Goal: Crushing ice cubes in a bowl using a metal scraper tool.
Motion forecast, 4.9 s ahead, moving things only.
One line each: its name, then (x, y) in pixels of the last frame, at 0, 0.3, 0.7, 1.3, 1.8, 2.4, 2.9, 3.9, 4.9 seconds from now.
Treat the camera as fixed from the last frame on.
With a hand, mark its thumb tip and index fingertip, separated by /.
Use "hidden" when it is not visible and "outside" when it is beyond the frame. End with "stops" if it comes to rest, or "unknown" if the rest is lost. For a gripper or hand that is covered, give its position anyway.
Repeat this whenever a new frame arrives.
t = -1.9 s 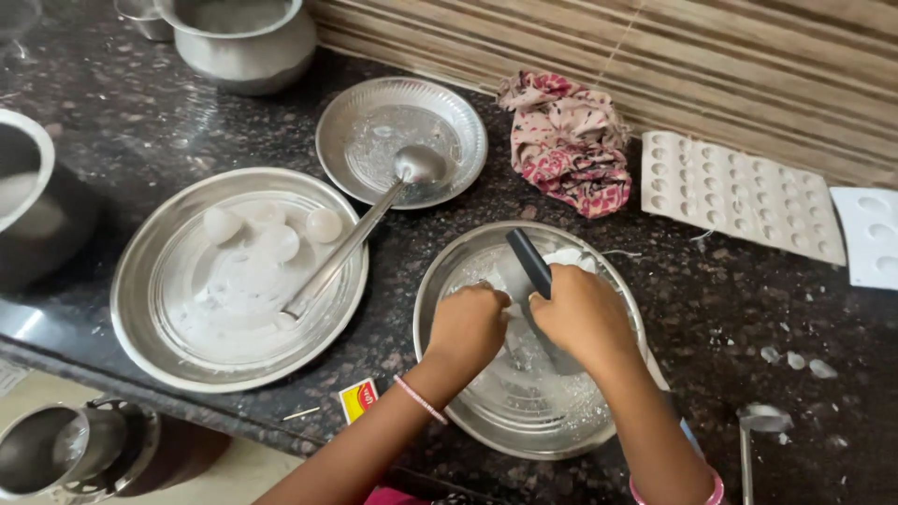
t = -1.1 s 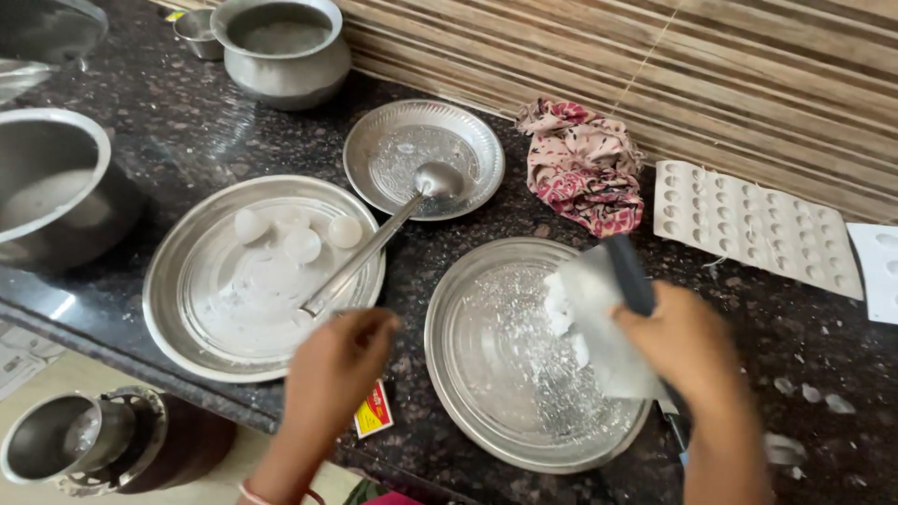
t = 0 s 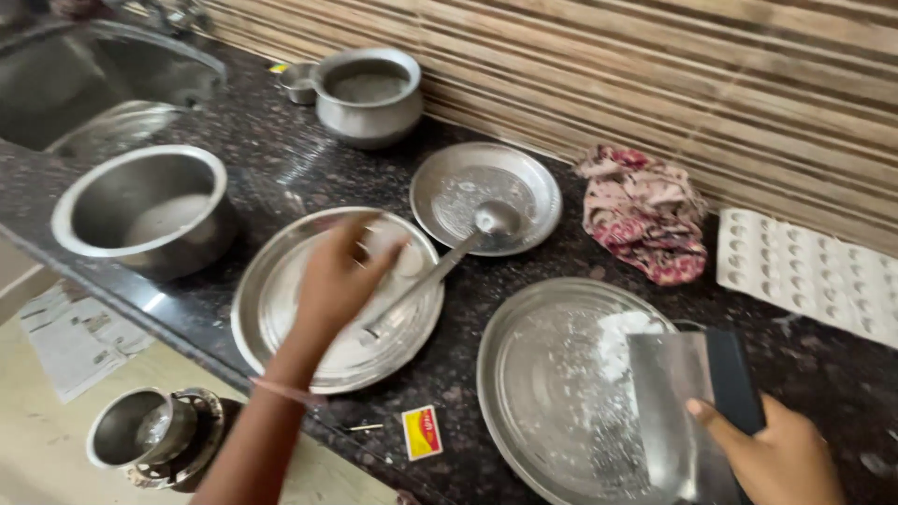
metal scraper with black handle: (690, 407) (695, 402) (672, 404) (690, 392) (685, 401) (595, 381) (607, 381) (615, 395) (627, 415)
round white ice piece: (307, 249) (307, 249) (333, 262) (329, 257) stops
left hand: (407, 251)/(384, 221) (563, 397)/(569, 344) (350, 253)/(324, 244) (406, 245)/(376, 250) (591, 417)/(569, 394) (652, 272)/(635, 249) (671, 314)/(651, 301) (579, 382)/(582, 371) (595, 384)/(597, 379)
right hand: (693, 409)/(719, 402) (696, 412)/(723, 429) (677, 410)/(701, 415) (688, 397)/(703, 401) (681, 400)/(706, 420) (591, 388)/(602, 377) (596, 388)/(616, 386) (623, 426)/(633, 412) (611, 427)/(635, 442)

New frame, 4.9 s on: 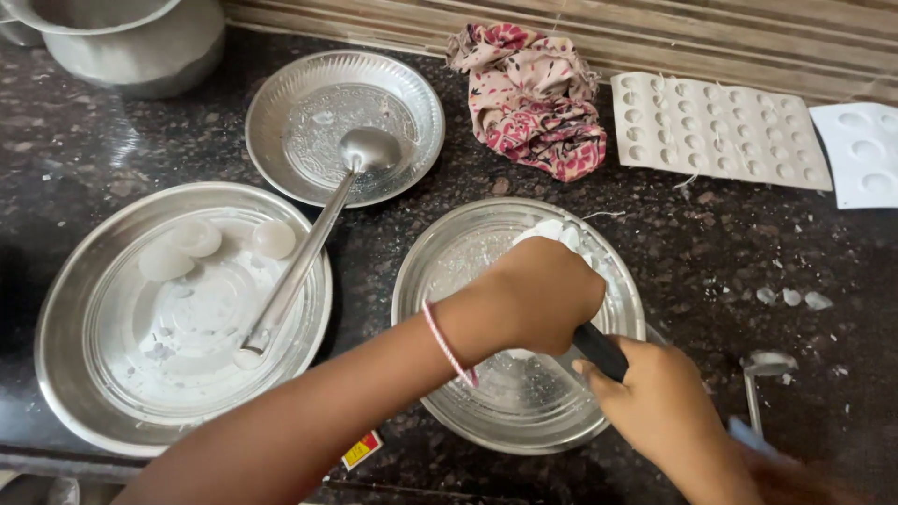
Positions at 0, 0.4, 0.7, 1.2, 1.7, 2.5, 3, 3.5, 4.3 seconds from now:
metal scraper with black handle: (586, 348) (590, 351) (567, 329) (550, 332) (551, 327) (566, 343) (537, 327) (621, 251) (623, 303)
round white ice piece: (519, 351) (519, 351) (519, 351) (519, 351) (519, 351) (519, 351) (519, 351) (519, 351) (477, 326)
left hand: (548, 328)/(549, 320) (558, 325)/(557, 314) (529, 309)/(536, 302) (512, 317)/(517, 307) (517, 317)/(521, 307) (532, 318)/(533, 307) (506, 316)/(511, 310) (506, 329)/(521, 297) (488, 338)/(456, 332)
right hand: (572, 363)/(597, 368) (571, 367)/(594, 377) (564, 349)/(589, 350) (556, 355)/(578, 358) (564, 358)/(580, 352) (558, 360)/(582, 365) (544, 348)/(556, 344) (615, 303)/(637, 306) (629, 353)/(640, 347)

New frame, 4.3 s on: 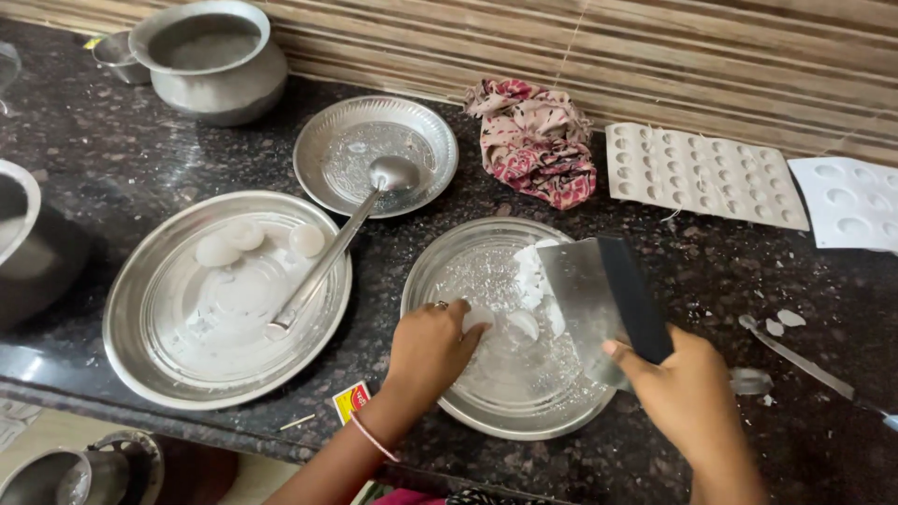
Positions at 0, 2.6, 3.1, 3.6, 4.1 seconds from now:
metal scraper with black handle: (606, 306) (497, 266) (509, 272) (501, 280) (494, 270)
right hand: (610, 348)/(622, 347) (499, 308)/(516, 310) (516, 313)/(530, 316) (507, 324)/(517, 318) (497, 314)/(515, 317)

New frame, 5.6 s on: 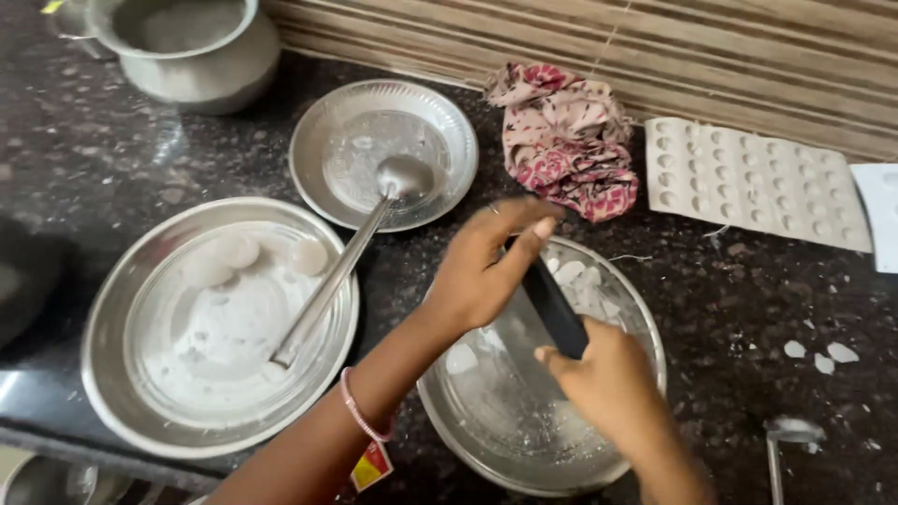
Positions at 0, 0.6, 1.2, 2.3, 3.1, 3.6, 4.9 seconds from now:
metal scraper with black handle: (542, 306) (602, 286) (543, 324) (579, 321) (559, 310) (555, 311) (519, 307)
left hand: (540, 238)/(549, 231) (485, 371)/(483, 344) (505, 367)/(504, 351) (507, 360)/(491, 345) (514, 373)/(504, 348) (508, 381)/(502, 364) (529, 247)/(540, 224)
right hand: (541, 359)/(563, 354) (596, 339)/(620, 336) (554, 374)/(574, 358) (580, 369)/(595, 363) (559, 359)/(576, 348) (557, 357)/(572, 354) (528, 346)/(546, 341)

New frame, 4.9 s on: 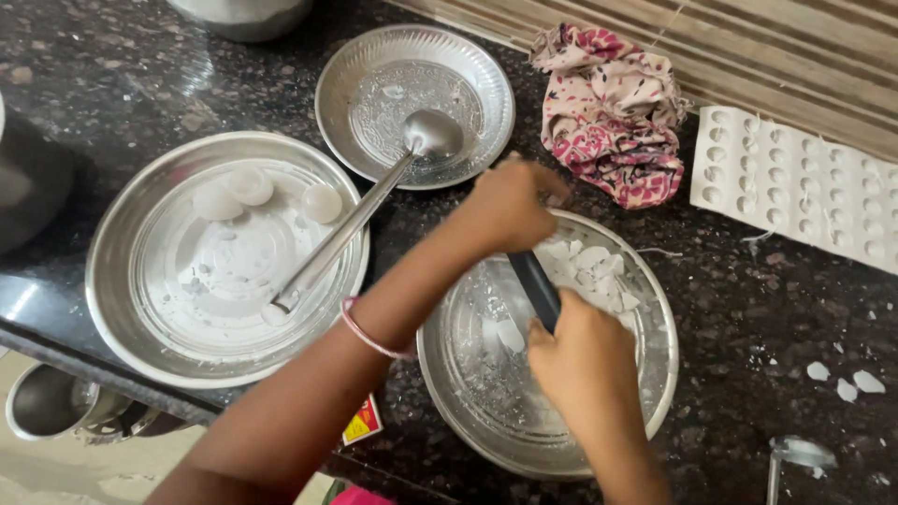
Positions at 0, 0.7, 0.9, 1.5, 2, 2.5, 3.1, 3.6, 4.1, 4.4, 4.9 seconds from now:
metal scraper with black handle: (530, 283) (553, 286) (616, 286) (584, 298) (569, 285) (560, 293) (554, 304) (553, 297) (545, 307) (530, 305) (619, 302)
left hand: (551, 222)/(566, 199) (582, 180)/(574, 151) (517, 293)/(543, 269) (531, 346)/(513, 339) (521, 344)/(514, 333) (511, 357)/(507, 343) (585, 226)/(555, 159) (561, 230)/(565, 205) (558, 227)/(558, 191) (567, 232)/(557, 208) (486, 351)/(498, 322)
right hand: (534, 324)/(553, 323) (554, 318)/(569, 314) (605, 332)/(630, 329) (584, 346)/(606, 346) (568, 339)/(589, 338) (560, 343)/(586, 341) (543, 343)/(560, 331) (546, 333)/(564, 323) (544, 340)/(559, 330) (547, 349)/(555, 327) (611, 353)/(636, 349)

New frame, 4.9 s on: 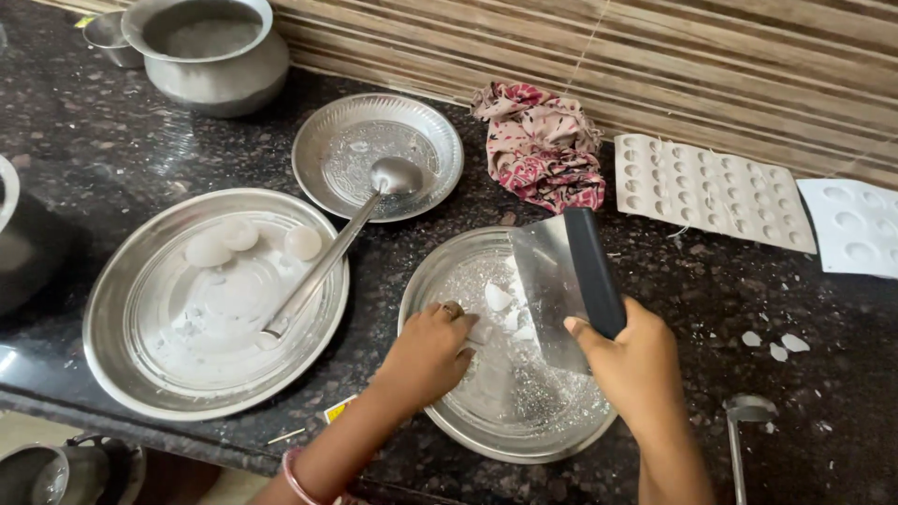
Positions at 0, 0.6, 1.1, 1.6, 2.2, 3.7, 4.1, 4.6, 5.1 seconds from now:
metal scraper with black handle: (568, 283) (513, 291) (519, 293) (514, 305) (519, 305) (534, 301) (536, 301) (539, 322) (543, 321)
round white ice piece: (477, 334) (484, 339) (488, 337) (492, 335) stops
left hand: (467, 345)/(474, 319) (491, 350)/(475, 343) (482, 343)/(477, 323) (572, 201)/(538, 174) (523, 227)/(509, 200) (501, 355)/(491, 340) (498, 350)/(492, 341) (578, 250)/(563, 226) (549, 256)/(567, 272)
right hand: (569, 325)/(588, 320) (522, 337)/(540, 330) (526, 336)/(542, 329) (523, 338)/(534, 327) (528, 333)/(538, 327) (541, 346)/(560, 342) (540, 346)/(558, 346) (537, 353)/(552, 341) (533, 353)/(555, 352)

